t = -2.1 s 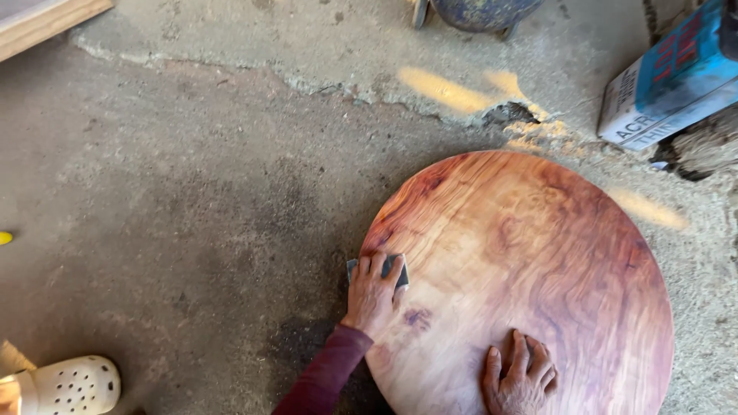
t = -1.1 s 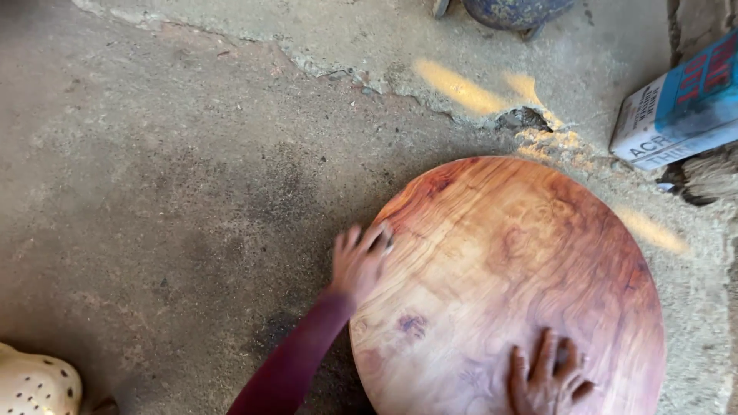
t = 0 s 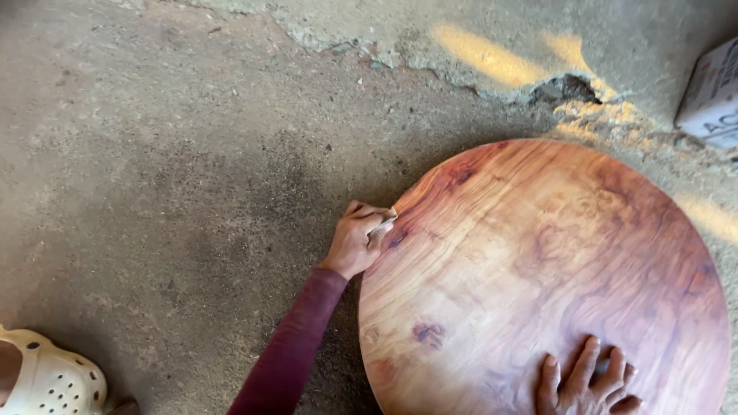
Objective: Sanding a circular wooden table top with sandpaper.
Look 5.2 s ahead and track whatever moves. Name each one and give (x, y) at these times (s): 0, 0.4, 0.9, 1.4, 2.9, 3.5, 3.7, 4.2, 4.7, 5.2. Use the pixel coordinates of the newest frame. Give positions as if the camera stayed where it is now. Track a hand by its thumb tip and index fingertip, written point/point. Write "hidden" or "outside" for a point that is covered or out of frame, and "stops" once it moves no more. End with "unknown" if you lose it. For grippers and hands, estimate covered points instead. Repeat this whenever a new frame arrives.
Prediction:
folded gray sandpaper: (382, 224) (401, 205) (389, 208) (374, 234) (414, 233) (397, 243) (454, 171) (472, 158) (497, 140) (513, 142)
left hand: (385, 223)/(396, 215) (407, 204)/(409, 201) (402, 205)/(403, 201) (381, 241)/(385, 239) (425, 254)/(427, 228) (419, 255)/(421, 226) (457, 193)/(471, 170) (477, 171)/(491, 155) (495, 161)/(514, 149) (521, 160)/(536, 143)
right hand: (548, 358)/(590, 349) (551, 362)/(576, 353) (549, 363)/(564, 359) (549, 371)/(565, 365) (551, 365)/(600, 347) stops

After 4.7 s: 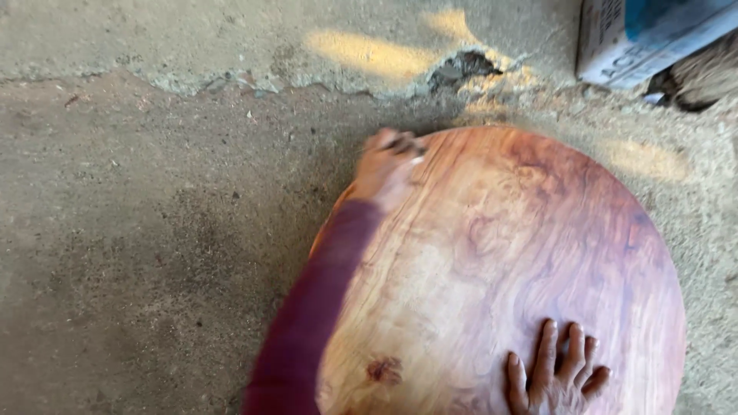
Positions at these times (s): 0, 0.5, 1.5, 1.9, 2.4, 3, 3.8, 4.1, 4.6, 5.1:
folded gray sandpaper: (401, 146) (417, 144) (379, 347) (412, 328) (455, 275) (486, 286) (464, 329) (491, 340) (492, 394) (409, 368)
left hand: (407, 168)/(420, 151) (431, 160)/(438, 140) (387, 366)/(392, 336) (420, 347)/(421, 315) (459, 309)/(462, 287) (500, 332)/(494, 305) (459, 359)/(478, 333) (497, 317)/(509, 314) (463, 388)/(485, 371) (415, 368)/(409, 334)
right hand: (512, 357)/(552, 325) (511, 357)/(552, 325) (518, 364)/(562, 333) (532, 407)/(572, 373) (560, 413)/(620, 402) outside/(627, 411) outside outside/(587, 398) (521, 389)/(518, 381) (488, 381)/(495, 366)

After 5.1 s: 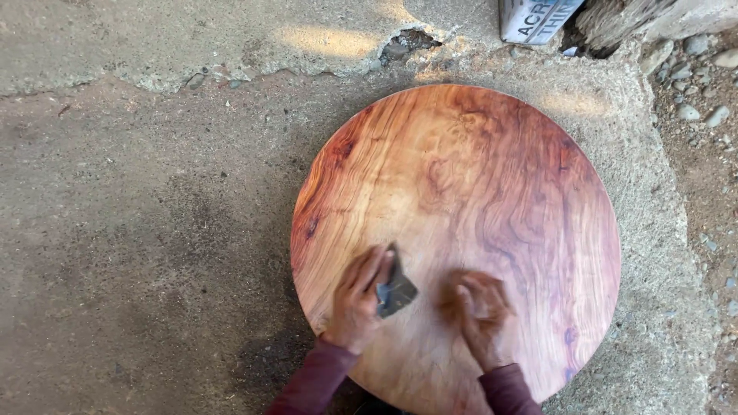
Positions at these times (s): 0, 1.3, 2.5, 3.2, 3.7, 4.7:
folded gray sandpaper: (392, 286) (359, 242) (343, 156) (444, 105) (477, 94) (521, 119)
left hand: (398, 286)/(389, 259) (361, 236)/(363, 207) (335, 162)/(339, 134) (409, 117)/(411, 99) (455, 92)/(459, 89) (511, 137)/(517, 116)
right hand: (461, 291)/(466, 280) (504, 288)/(538, 260) (501, 286)/(540, 256) (507, 283)/(546, 254) (507, 279)/(547, 251) (513, 282)/(554, 254)

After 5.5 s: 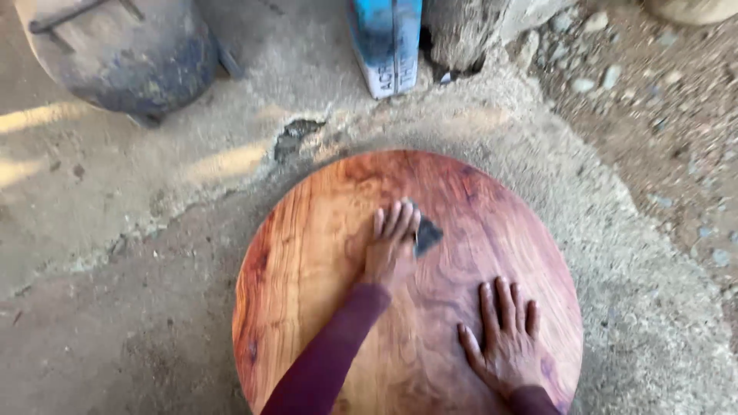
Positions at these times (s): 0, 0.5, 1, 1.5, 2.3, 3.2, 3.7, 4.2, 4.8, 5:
folded gray sandpaper: (419, 231) (414, 216) (389, 228) (366, 397) (338, 270) outside outside (272, 395) (258, 333) (278, 229)
left hand: (414, 231)/(417, 202) (408, 227)/(410, 193) (385, 249)/(385, 218) (369, 402)/(369, 377) (344, 293)/(335, 272) outside/(306, 401) outside/(284, 396) (272, 395)/(270, 375) (259, 339)/(255, 314) (278, 247)/(269, 229)
right hand: (462, 323)/(489, 280) (464, 323)/(492, 280) (460, 326)/(487, 283) (436, 351)/(463, 310) (427, 364)/(448, 322) (429, 356)/(449, 313) (430, 354)/(451, 311) stops

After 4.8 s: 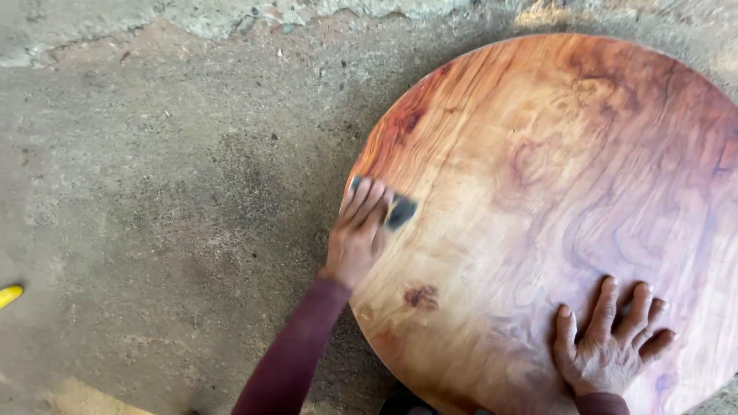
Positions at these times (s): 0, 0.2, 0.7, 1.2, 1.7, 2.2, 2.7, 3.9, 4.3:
folded gray sandpaper: (387, 205) (451, 97) (493, 235) (462, 382) (507, 391) (552, 404) (594, 354) (675, 206) (713, 289)
left hand: (385, 211)/(392, 184) (439, 120)/(440, 93) (479, 247)/(495, 223) (461, 373)/(475, 361) (500, 384)/(525, 368) outside/(562, 389) (599, 332)/(606, 330) (451, 277)/(442, 240) (445, 268)/(441, 238)
right hand: (562, 312)/(610, 284) (565, 313)/(613, 285) (571, 314)/(619, 286) (568, 320)/(615, 290) (584, 378)/(650, 373) (593, 370)/(651, 357) (611, 380)/(583, 318) (651, 235)/(695, 193) (700, 292)/outside

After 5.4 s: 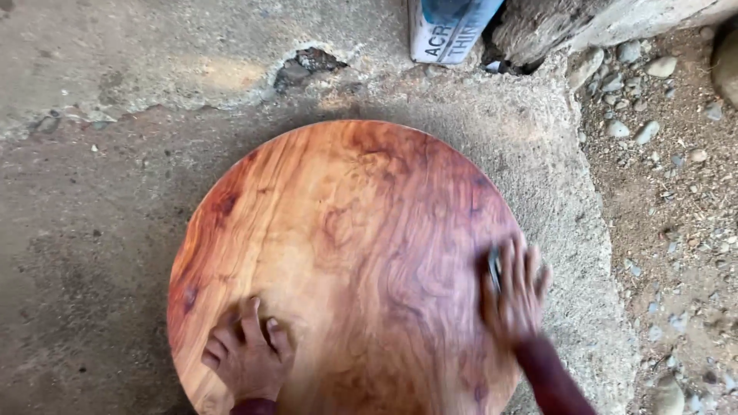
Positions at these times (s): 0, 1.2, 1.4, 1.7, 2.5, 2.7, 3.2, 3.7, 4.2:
folded gray sandpaper: (499, 267) (418, 161) (403, 169) (412, 268) (400, 216) (401, 318) (466, 397) (441, 405) outside
left hand: (275, 321)/(252, 297) (273, 317)/(250, 294) (271, 317)/(249, 293) (277, 320)/(255, 296) (276, 322)/(252, 298) (277, 319)/(252, 295) (300, 323)/(280, 302) (413, 389)/(424, 366) (420, 406)/(422, 380)
right hand: (488, 279)/(510, 244) (412, 180)/(427, 141) (400, 181)/(404, 141) (405, 270)/(412, 229) (395, 238)/(406, 200) (399, 333)/(391, 300) (464, 407)/(457, 386) (457, 387)/(441, 381) (449, 399)/(441, 381)

